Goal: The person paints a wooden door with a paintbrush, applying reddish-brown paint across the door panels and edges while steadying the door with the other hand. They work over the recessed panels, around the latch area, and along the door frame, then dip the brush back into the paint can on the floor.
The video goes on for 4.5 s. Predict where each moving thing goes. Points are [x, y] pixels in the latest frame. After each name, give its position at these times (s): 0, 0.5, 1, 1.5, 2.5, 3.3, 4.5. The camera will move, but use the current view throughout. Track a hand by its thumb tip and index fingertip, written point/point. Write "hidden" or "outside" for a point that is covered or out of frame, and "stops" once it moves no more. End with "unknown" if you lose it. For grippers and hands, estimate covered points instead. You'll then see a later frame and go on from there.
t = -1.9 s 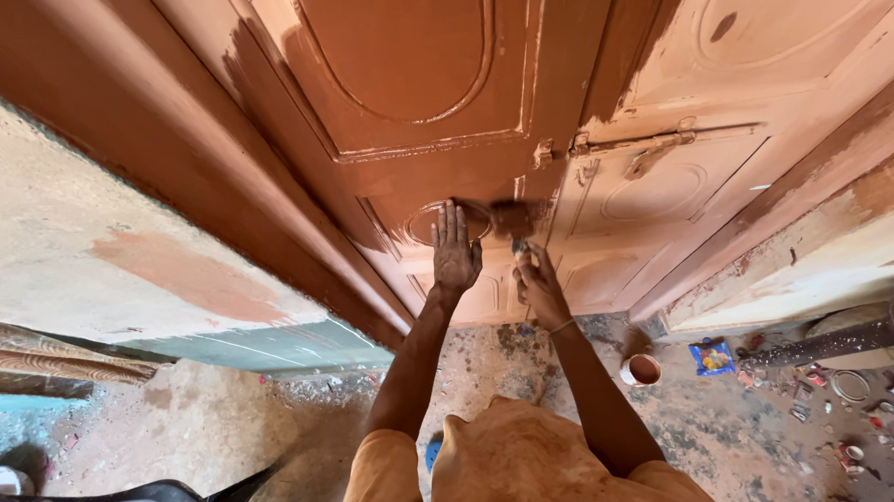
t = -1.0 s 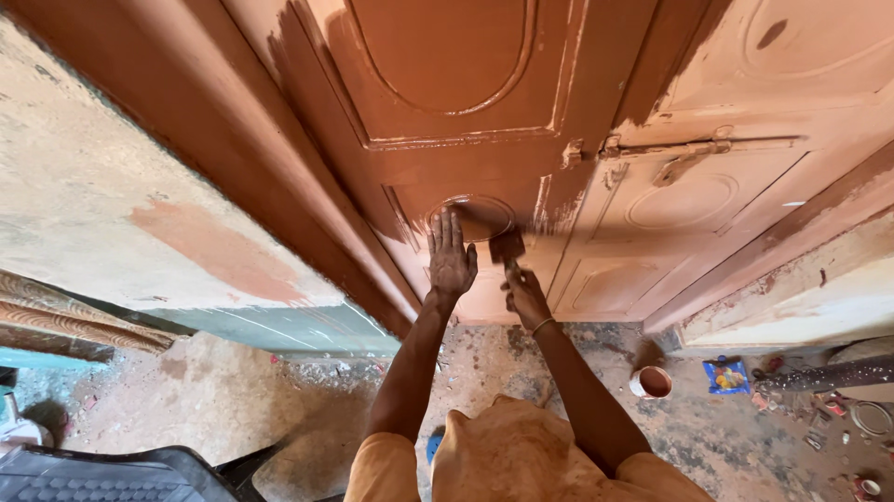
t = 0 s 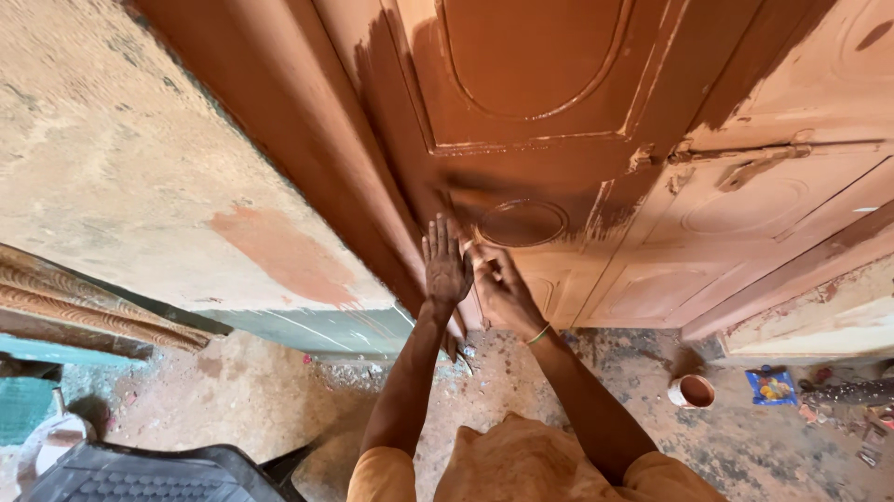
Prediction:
paintbrush: [467, 237] [646, 201] [477, 174] [654, 62] [486, 16] [470, 32] [680, 33]
left hand: [472, 241]/[449, 206] [480, 217]/[460, 180] [455, 177]/[433, 134] [443, 85]/[411, 21] [437, 5]/outside [440, 10]/outside [429, 13]/outside
right hand: [477, 270]/[479, 246] [621, 239]/[644, 210] [504, 218]/[494, 185] [635, 145]/[664, 64] [521, 79]/outside [514, 88]/[486, 16] [648, 91]/[697, 12]

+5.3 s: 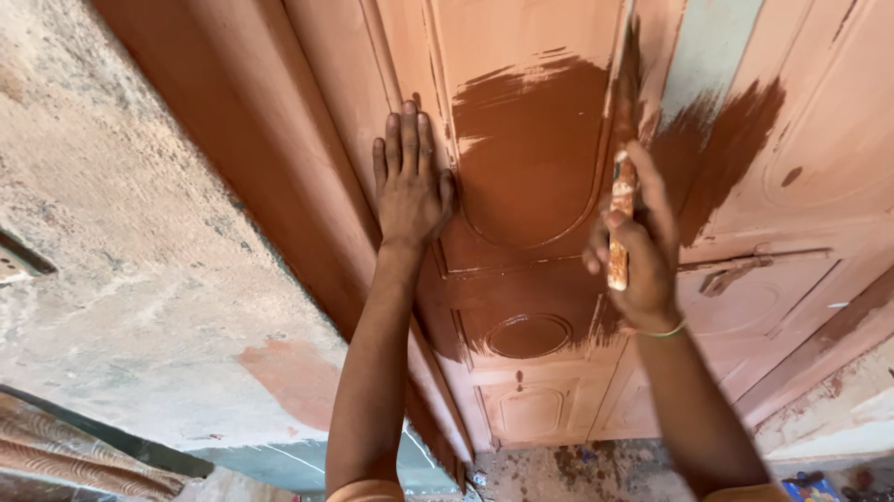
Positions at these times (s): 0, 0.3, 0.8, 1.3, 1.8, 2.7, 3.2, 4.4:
paintbrush: [624, 156] [545, 143] [542, 243] [521, 155] [519, 150] [601, 75] [600, 260] [732, 67]
left hand: [441, 174]/[419, 113] [445, 172]/[420, 112] [445, 173]/[419, 112] [445, 175]/[420, 114] [444, 175]/[421, 113] [441, 174]/[417, 112] [437, 174]/[413, 111] [559, 187]/[532, 127]
right hand: [613, 220]/[629, 148] [554, 211]/[548, 129] [596, 269]/[546, 247] [595, 211]/[530, 167] [592, 194]/[533, 160] [659, 144]/[613, 113] [676, 291]/[609, 257] [779, 123]/[763, 60]

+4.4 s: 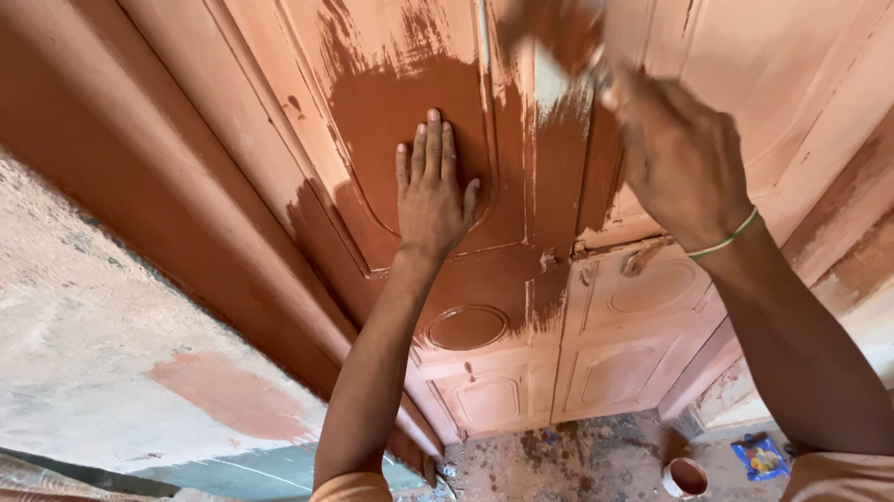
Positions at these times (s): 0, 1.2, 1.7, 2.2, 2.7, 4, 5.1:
paintbrush: [587, 59] [610, 66] [591, 241] outside [601, 217] [751, 336] [777, 469]
left hand: [474, 181]/[440, 123] [472, 177]/[434, 124] [526, 185]/[490, 126] [528, 161]/[486, 104] [508, 174]/[478, 112] [687, 341]/[685, 288] [735, 450]/[739, 410]
right hand: [636, 110]/[609, 50] [653, 111]/[622, 89] [642, 263]/[609, 239] [713, 58]/[698, 21] [646, 246]/[593, 201] [742, 379]/[770, 359] [761, 490]/[791, 477]

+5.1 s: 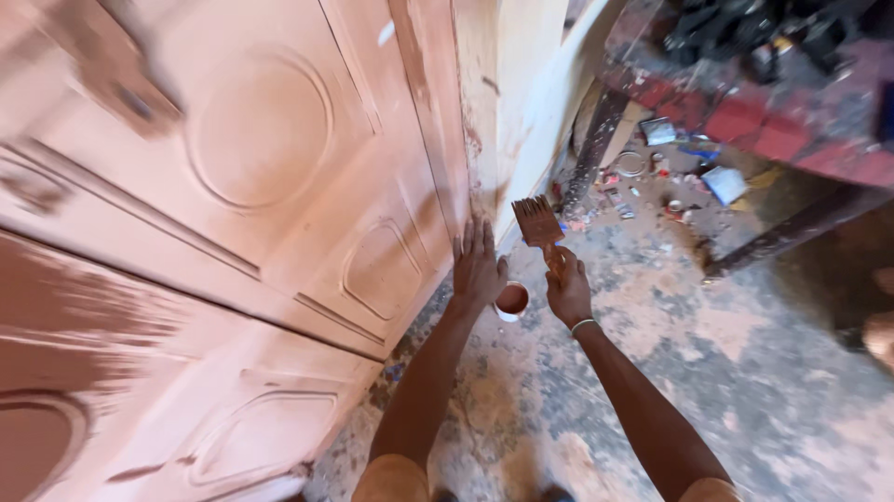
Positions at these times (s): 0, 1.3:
paintbrush: [545, 240] [518, 298]
left hand: [508, 253]/[486, 212] [497, 305]/[484, 274]
right hand: [547, 270]/[558, 237] [527, 302]/[526, 303]

